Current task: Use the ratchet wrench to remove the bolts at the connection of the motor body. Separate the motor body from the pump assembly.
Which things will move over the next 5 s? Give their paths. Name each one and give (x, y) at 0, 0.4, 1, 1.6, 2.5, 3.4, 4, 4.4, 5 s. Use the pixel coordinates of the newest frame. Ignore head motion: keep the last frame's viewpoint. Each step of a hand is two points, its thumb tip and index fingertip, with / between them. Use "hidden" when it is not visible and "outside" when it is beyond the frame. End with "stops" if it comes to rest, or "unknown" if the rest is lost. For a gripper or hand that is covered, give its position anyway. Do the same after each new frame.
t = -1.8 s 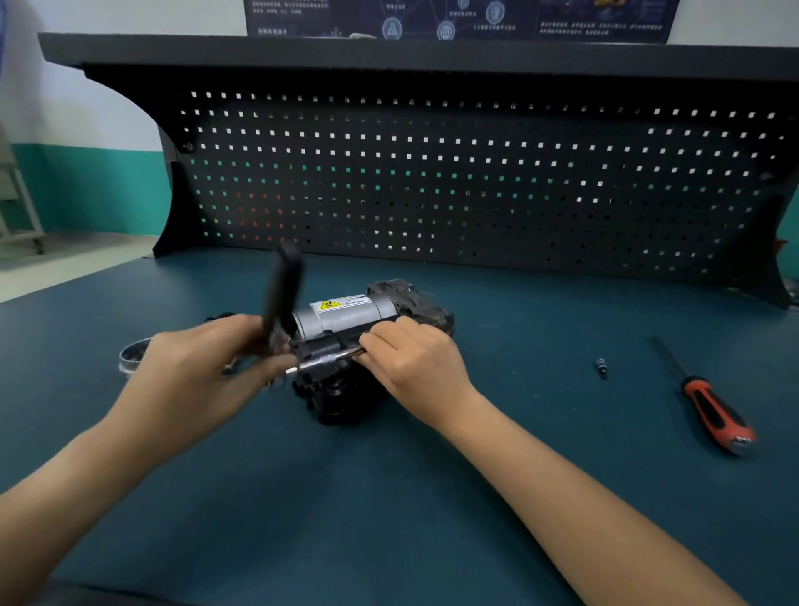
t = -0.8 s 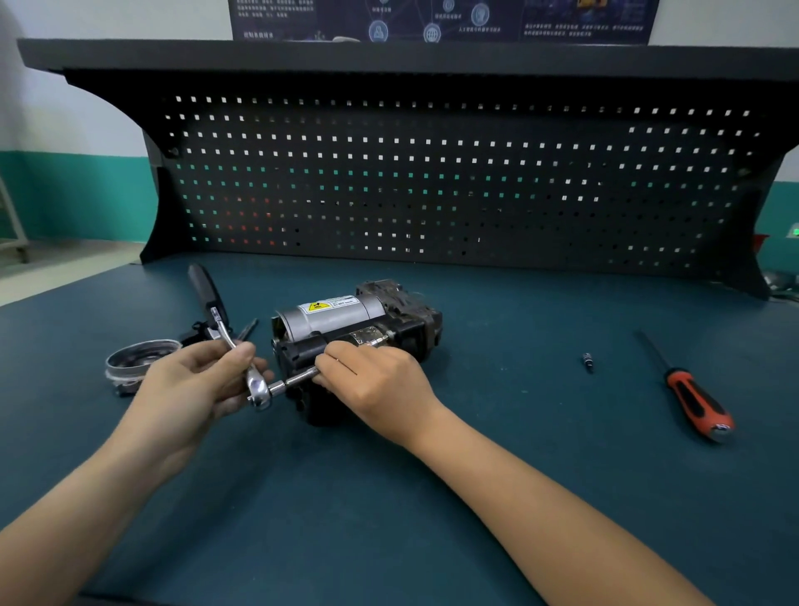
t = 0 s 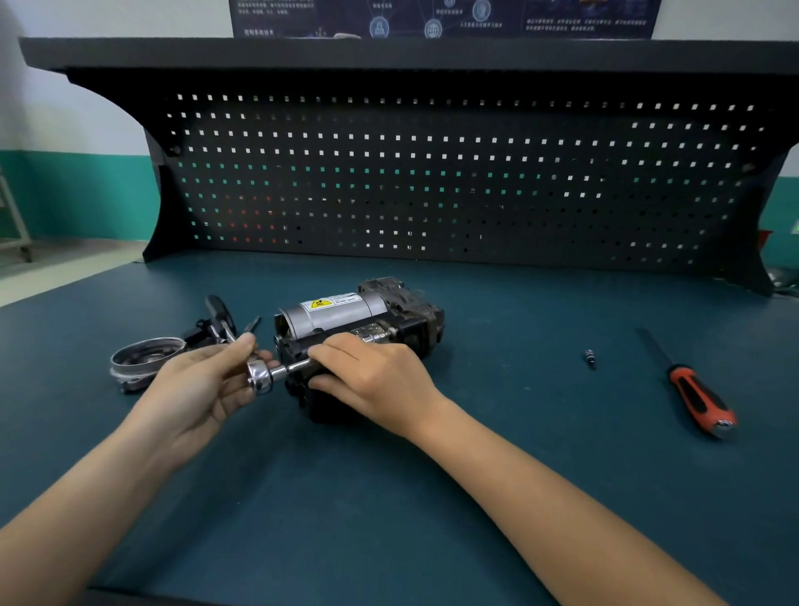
ratchet wrench with black handle and extension: (237, 346) (238, 357) (252, 316) (296, 388) (188, 404) (444, 498) stops
black cylindrical canister with worn label: (335, 350) (335, 350) (335, 350) (335, 350) (335, 350) (335, 350) (328, 373) (167, 442) (10, 408)
short steel bolt: hidden hidden hidden hidden hidden hidden (366, 335) (319, 340) (192, 407)
left hand: (252, 333)/(260, 348) (251, 341)/(260, 353) (269, 328)/(265, 334) (295, 385)/(293, 379) (196, 427)/(212, 397) (420, 470)/(406, 452) (319, 396)/(303, 341) (102, 469)/(121, 394) outside
right hand: (308, 372)/(318, 350) (307, 367)/(318, 353) (310, 361)/(312, 343) (311, 364)/(316, 365) (413, 334)/(399, 310) (376, 333)/(369, 322) (366, 305)/(356, 290) (313, 317)/(317, 319) (170, 407)/(171, 399)

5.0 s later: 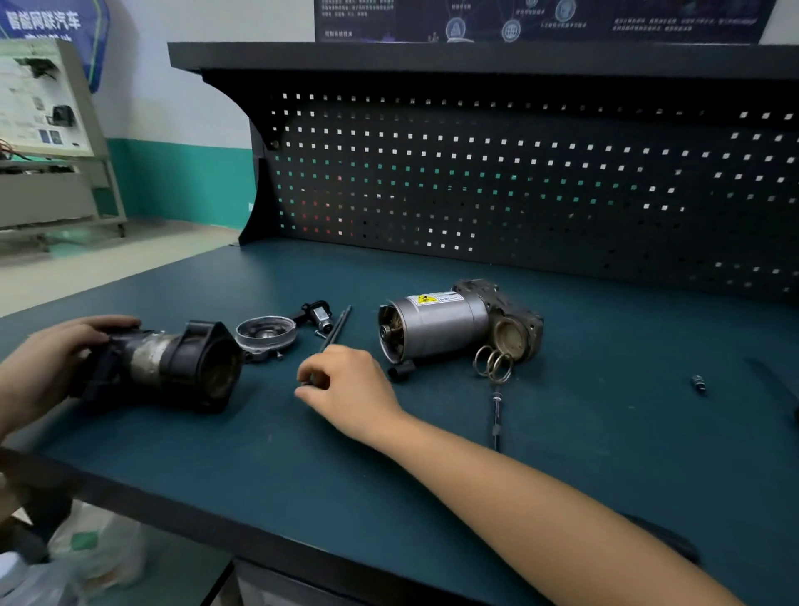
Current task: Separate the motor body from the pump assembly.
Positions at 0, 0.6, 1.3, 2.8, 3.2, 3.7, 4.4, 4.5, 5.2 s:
black cylindrical canister with worn label: (160, 364) (210, 355) (210, 344) (206, 328) stops
steel coil spring: (493, 364) (493, 364) (493, 364) (214, 381) (221, 380) (227, 386) (224, 384) (225, 385) (247, 375)
short steel bolt: (306, 382) (289, 371) (270, 360) stops
left hand: (120, 337)/(147, 325) (194, 322)/(191, 320) (200, 312)/(204, 305) (210, 369)/(212, 367) (204, 362)/(208, 368) (208, 366)/(213, 371) (233, 384)/(230, 365) (245, 402)/(240, 377) (238, 390)/(241, 364)
right hand: (297, 380)/(296, 373) (284, 362)/(285, 350) (509, 343)/(502, 338) (279, 362)/(265, 350) (283, 363)/(266, 349) (278, 362)/(263, 347) (296, 361)/(292, 364) (299, 356)/(294, 362) (305, 375)/(291, 361)

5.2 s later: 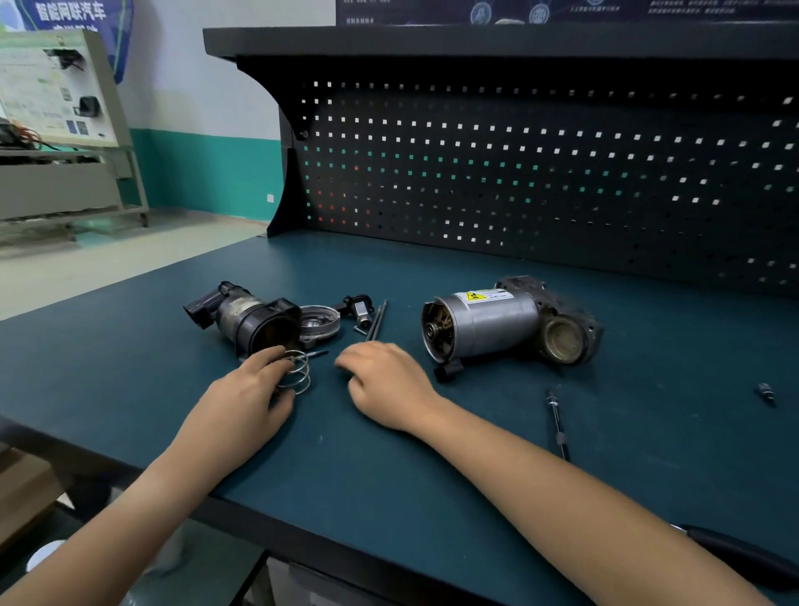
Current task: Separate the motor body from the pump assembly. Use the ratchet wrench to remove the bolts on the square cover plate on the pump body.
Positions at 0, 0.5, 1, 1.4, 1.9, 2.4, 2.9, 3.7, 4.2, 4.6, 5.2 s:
ratchet wrench with black handle and extension: (678, 530) (678, 530) (678, 530) (678, 530) (685, 528) outside outside outside outside outside outside
silver motor with gray pump body: (509, 321) (509, 321) (513, 319) (518, 322) (572, 345) (553, 351) (559, 336) (532, 335) (575, 331) (598, 327) (626, 326)
left hand: (284, 387)/(286, 360) (281, 363)/(276, 344) (474, 348)/(428, 282) (490, 348)/(451, 301) (565, 399)/(541, 334) (489, 296)/(538, 268) (490, 300)/(509, 287) (474, 342)/(455, 298) (536, 345)/(495, 306) (560, 351)/(527, 308) (609, 363)/(642, 422)
right hand: (350, 372)/(334, 357) (349, 427)/(337, 407) (593, 338)/(601, 312) (591, 333)/(591, 319) (702, 519)/(640, 544) (739, 446)/(718, 422) (533, 410)/(539, 362) (591, 378)/(648, 287) (736, 389)/(757, 413) (701, 416)/(722, 438) (691, 285)/(685, 306)

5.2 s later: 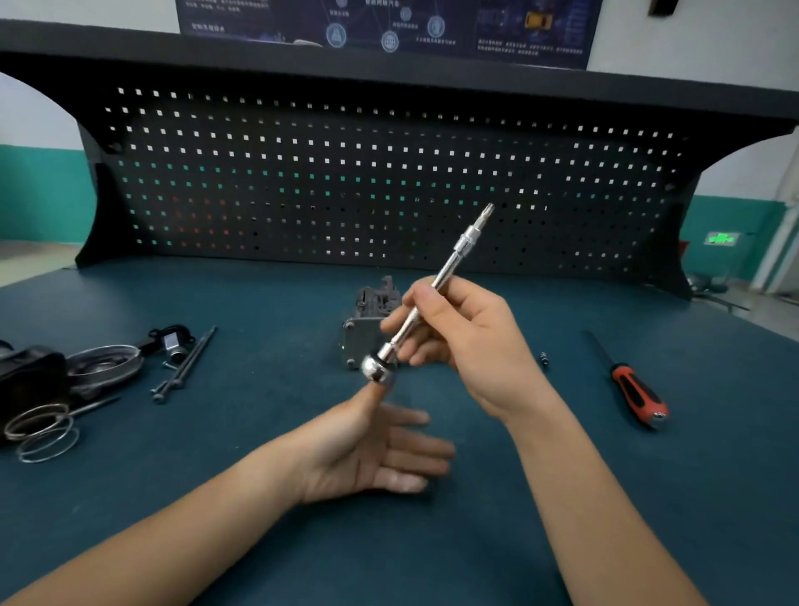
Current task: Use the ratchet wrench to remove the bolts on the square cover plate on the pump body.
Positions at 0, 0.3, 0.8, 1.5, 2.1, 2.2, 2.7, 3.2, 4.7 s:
ratchet wrench with black handle and extension: (378, 372) (271, 372) (252, 399) (272, 399) (274, 395) (274, 395) (278, 398) (284, 397) (285, 369)
silver motor with gray pump body: (375, 322) (375, 322) (375, 322) (375, 322) (375, 322) (375, 322) (375, 322) (375, 322) (419, 317)
left hand: (389, 361)/(423, 409) (198, 325)/(225, 303) (156, 287)/(201, 325) (171, 300)/(205, 342) (165, 317)/(189, 347) (164, 316)/(189, 347) (164, 296)/(210, 343) (174, 292)/(223, 344) (246, 269)/(246, 324)
right hand: (408, 285)/(401, 304) (365, 320)/(350, 322) (343, 341)/(327, 348) (343, 336)/(328, 349) (342, 336)/(330, 350) (341, 338)/(330, 352) (343, 340)/(326, 351) (344, 339)/(328, 348) (377, 336)/(362, 300)

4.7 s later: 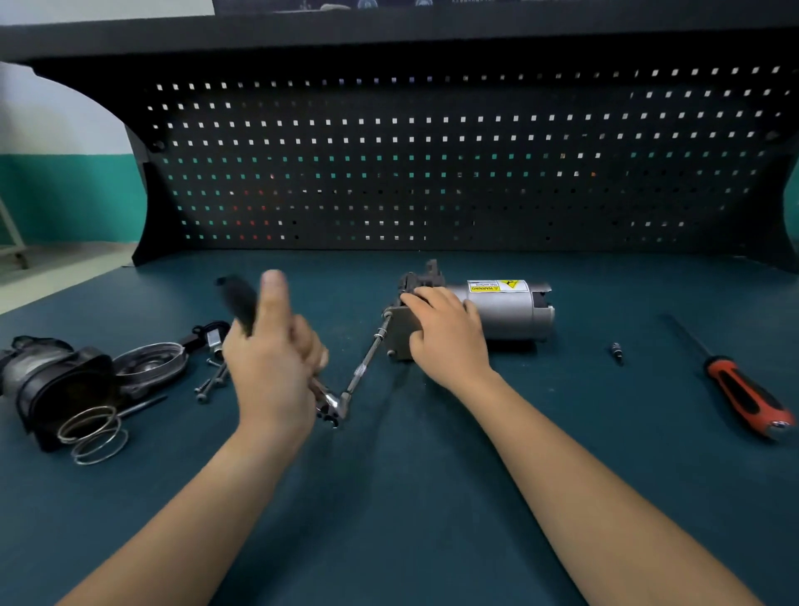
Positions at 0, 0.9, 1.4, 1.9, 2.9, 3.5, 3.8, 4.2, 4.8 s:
ratchet wrench with black handle and extension: (315, 387) (319, 374) (413, 405) (390, 340) (318, 271) (341, 279) (324, 281) (318, 280) (308, 315)
left hand: (273, 264)/(276, 326) (285, 252)/(287, 311) (491, 409)/(437, 395) (426, 312)/(387, 339) (333, 226)/(317, 263) (360, 252)/(342, 279) (332, 234)/(331, 277) (317, 225)/(313, 266) (251, 228)/(274, 274)
right hand: (421, 329)/(404, 289) (393, 324)/(404, 295) (405, 331)/(400, 295) (405, 323)/(397, 289) (455, 329)/(488, 301) (450, 320)/(484, 295) stops

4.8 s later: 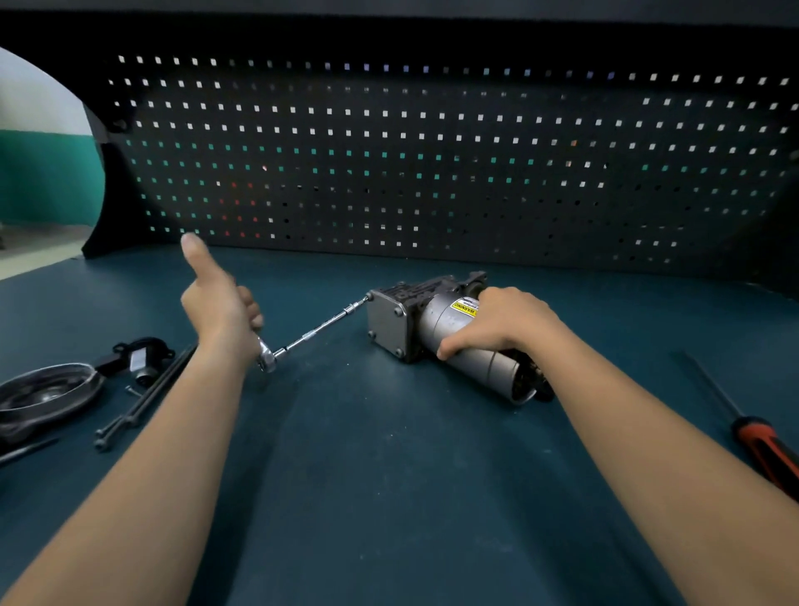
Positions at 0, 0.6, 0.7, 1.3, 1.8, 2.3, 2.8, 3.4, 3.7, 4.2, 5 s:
ratchet wrench with black handle and extension: (253, 340) (273, 313) (261, 340) (204, 366) (241, 356) (246, 362) (248, 364) (250, 367) (291, 344) (278, 323) (348, 436)
left hand: (182, 230)/(210, 288) (292, 239)/(283, 284) (196, 255)/(220, 303) (128, 222)/(182, 294) (182, 230)/(225, 295) (186, 234)/(229, 298) (179, 237)/(225, 300) (187, 243)/(230, 307) (322, 300)/(302, 340) (293, 233)/(280, 300) (444, 462)/(384, 422)
right hand: (433, 352)/(475, 319) (441, 352)/(478, 317) (443, 353)/(479, 319) (442, 360)/(475, 323) (442, 366)/(477, 329) (441, 364)/(476, 327) (439, 364)/(476, 328) stops

